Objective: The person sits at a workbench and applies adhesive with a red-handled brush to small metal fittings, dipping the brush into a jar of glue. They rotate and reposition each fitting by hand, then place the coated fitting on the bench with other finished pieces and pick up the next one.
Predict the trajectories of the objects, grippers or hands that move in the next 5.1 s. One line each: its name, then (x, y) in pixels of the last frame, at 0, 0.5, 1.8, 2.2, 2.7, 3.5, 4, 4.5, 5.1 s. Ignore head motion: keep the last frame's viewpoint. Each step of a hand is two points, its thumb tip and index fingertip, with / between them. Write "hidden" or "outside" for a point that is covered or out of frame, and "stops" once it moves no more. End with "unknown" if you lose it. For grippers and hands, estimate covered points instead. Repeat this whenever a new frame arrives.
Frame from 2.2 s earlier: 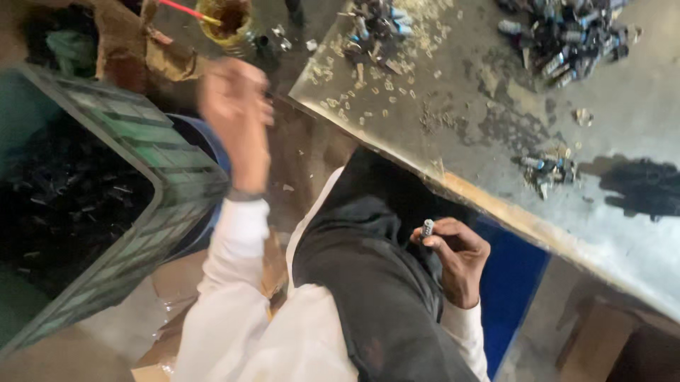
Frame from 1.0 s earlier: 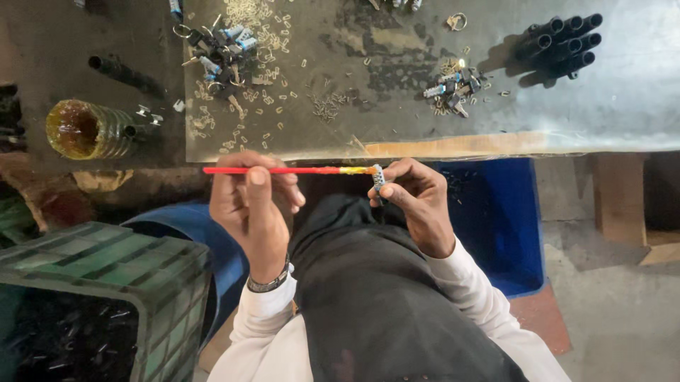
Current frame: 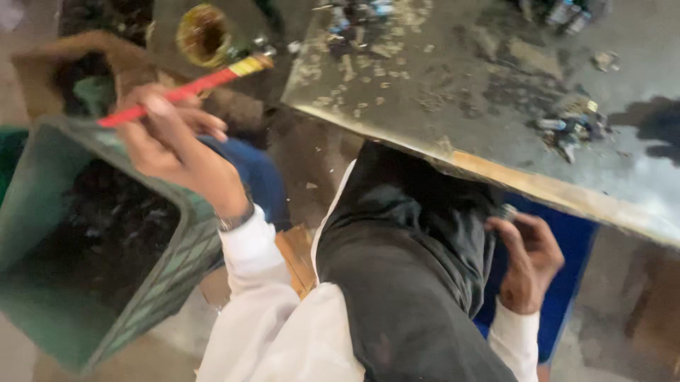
red-handled brush: (187, 90) (144, 41) stops
metal lock cylinder with keys: hidden hidden (491, 215) (491, 213) (476, 216) (470, 210) (467, 209) (469, 208) (443, 211)
left hand: (160, 102)/(169, 97) (313, 80)/(309, 70) (466, 167)/(463, 122) (452, 177)/(459, 143) (451, 189)/(452, 181) (470, 208)/(472, 200) (463, 206)/(468, 199) (464, 207)/(468, 198) (438, 207)/(437, 197)
right hand: (503, 224)/(506, 218) (522, 221)/(537, 215) (496, 226)/(468, 220) (502, 216)/(476, 213) (470, 226)/(475, 218) (468, 220)/(469, 218) (479, 217)/(449, 211) (472, 217)/(448, 211) (448, 216)/(434, 208)

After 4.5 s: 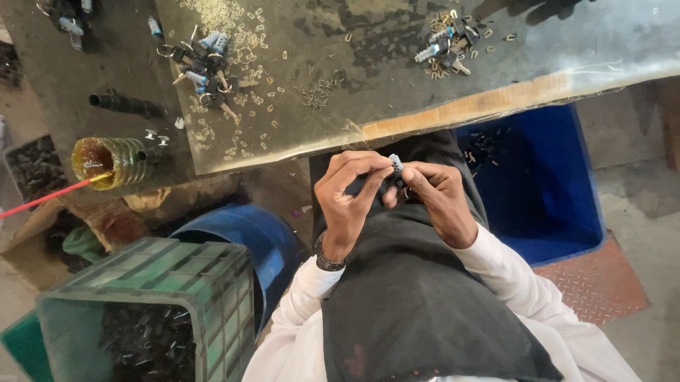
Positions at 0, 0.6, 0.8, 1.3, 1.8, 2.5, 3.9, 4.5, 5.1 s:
red-handled brush: (53, 194) (53, 194) (53, 194) (46, 185) (112, 215) (286, 168) (60, 199) stops
metal lock cylinder with keys: (396, 166) (381, 179) (379, 179) (359, 178) (351, 171) (374, 165) hidden hidden hidden
metal lock cylinder with keys: hidden hidden hidden hidden hidden hidden (190, 72) (375, 175) (414, 161)
left hand: (388, 169)/(384, 160) (370, 181)/(364, 173) (261, 191)/(263, 186) (30, 171)/(34, 173) (102, 215)/(109, 214) (274, 166)/(275, 164) (198, 59)/(184, 78) (319, 109)/(314, 93) (353, 148)/(349, 132)
right hand: (407, 171)/(387, 176) (392, 180)/(378, 180) (385, 181)/(369, 182) (365, 184)/(359, 180) (362, 181)/(355, 173) (384, 173)/(378, 164) (426, 168)/(424, 159) (358, 176)/(361, 185) (413, 166)/(402, 172)

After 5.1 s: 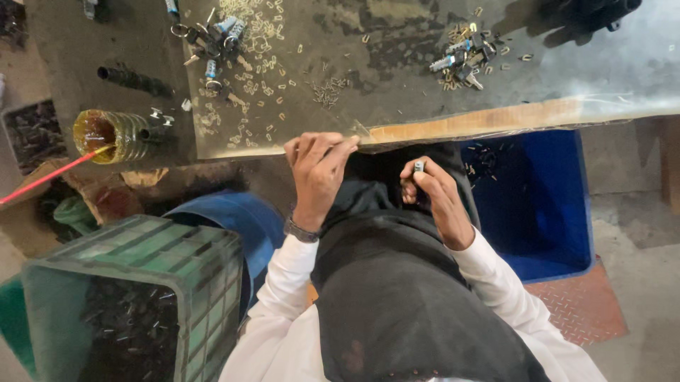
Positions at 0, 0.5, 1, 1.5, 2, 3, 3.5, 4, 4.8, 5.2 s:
metal lock cylinder with keys: (419, 169) (409, 167) (410, 162) (415, 153) (405, 149) (417, 177) (407, 187) (403, 187) (391, 191) (394, 174)
left hand: (360, 150)/(357, 134) (380, 171)/(374, 164) (377, 156)/(376, 155) (380, 157)/(376, 154) (371, 139)/(373, 148) (388, 182)/(384, 173) (399, 185)/(393, 179) (395, 189)/(389, 183) (318, 181)/(313, 174) (115, 183)/(96, 183)
right hand: (417, 174)/(406, 178) (390, 174)/(387, 171) (389, 163)/(392, 159) (392, 156)/(394, 155) (387, 148)/(394, 142) (410, 193)/(422, 171) (395, 204)/(414, 185) (392, 202)/(409, 186) (391, 204)/(398, 189) (396, 182)/(391, 170)

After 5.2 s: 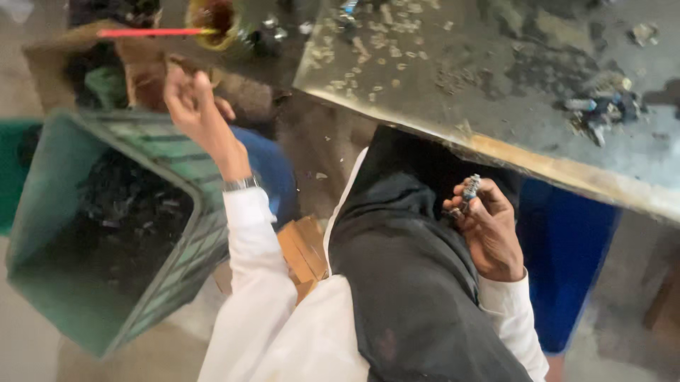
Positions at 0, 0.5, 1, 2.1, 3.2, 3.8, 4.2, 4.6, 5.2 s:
red-handled brush: (157, 32) (153, 28) (378, 140) (149, 54) (179, 54) stops
metal lock cylinder with keys: (471, 190) (448, 189) (457, 188) (550, 220) hidden hidden hidden hidden hidden
metal lock cylinder with keys: hidden hidden hidden hidden (400, 21) (455, 214) (483, 206) (478, 206) (477, 204)
left hand: (201, 74)/(181, 65) (144, 25)/(149, 22) (352, 130)/(360, 130) (147, 59)/(142, 49) (400, 20)/(394, 11) (445, 119)/(451, 106) (442, 134)/(442, 107) (445, 132)/(444, 101) (438, 154)/(440, 151)
right hand: (471, 199)/(468, 185) (450, 201)/(451, 188) (461, 200)/(464, 189) (543, 222)/(552, 215) (499, 217)/(504, 206) (445, 205)/(433, 212) (486, 214)/(470, 192) (484, 208)/(462, 188) (474, 217)/(479, 209)

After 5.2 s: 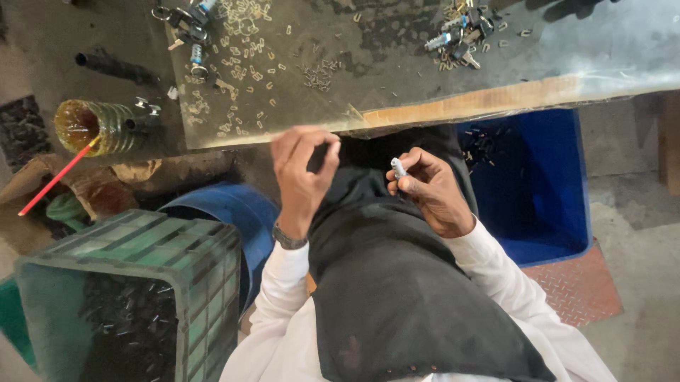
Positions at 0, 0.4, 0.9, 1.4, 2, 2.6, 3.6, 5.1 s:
red-handled brush: (59, 175) (59, 175) (59, 175) (59, 175) (59, 175) (59, 175) (22, 205) (316, 161)
metal lock cylinder with keys: (398, 169) (398, 163) (404, 162) (400, 164) (395, 165) (381, 178) (360, 171) (397, 161)
left hand: (336, 144)/(333, 141) (384, 170)/(382, 162) (387, 165)/(383, 159) (391, 168)/(387, 161) (383, 167)/(378, 161) (130, 176)/(119, 171) outside/(16, 209) (283, 161)/(293, 157)
right hand: (400, 182)/(405, 172) (404, 169)/(400, 165) (420, 158)/(394, 170) (416, 161)/(392, 173) (407, 162)/(388, 170) (382, 182)/(377, 175) (365, 177)/(365, 170) (404, 165)/(404, 164)

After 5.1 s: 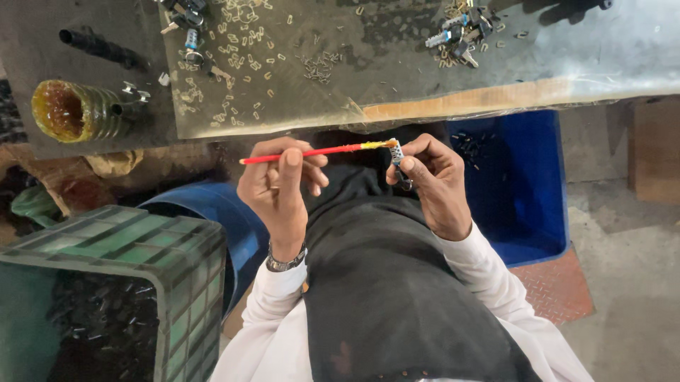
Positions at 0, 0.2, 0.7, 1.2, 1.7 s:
red-handled brush: (318, 152) (317, 153) (85, 173) (32, 163) (32, 163)
metal lock cylinder with keys: (396, 156) (396, 157) (430, 149) hidden hidden
metal lock cylinder with keys: (191, 41) (191, 41) (191, 41) (191, 41) (210, 53)
left hand: (285, 151)/(294, 148) (288, 152)/(296, 149) (51, 202)/(70, 190) (128, 170)/(122, 172) (219, 47)/(205, 54)
right hand: (403, 160)/(402, 159) (402, 160)/(401, 159) (440, 157)/(434, 152) (486, 140)/(501, 128) (405, 173)/(402, 157)

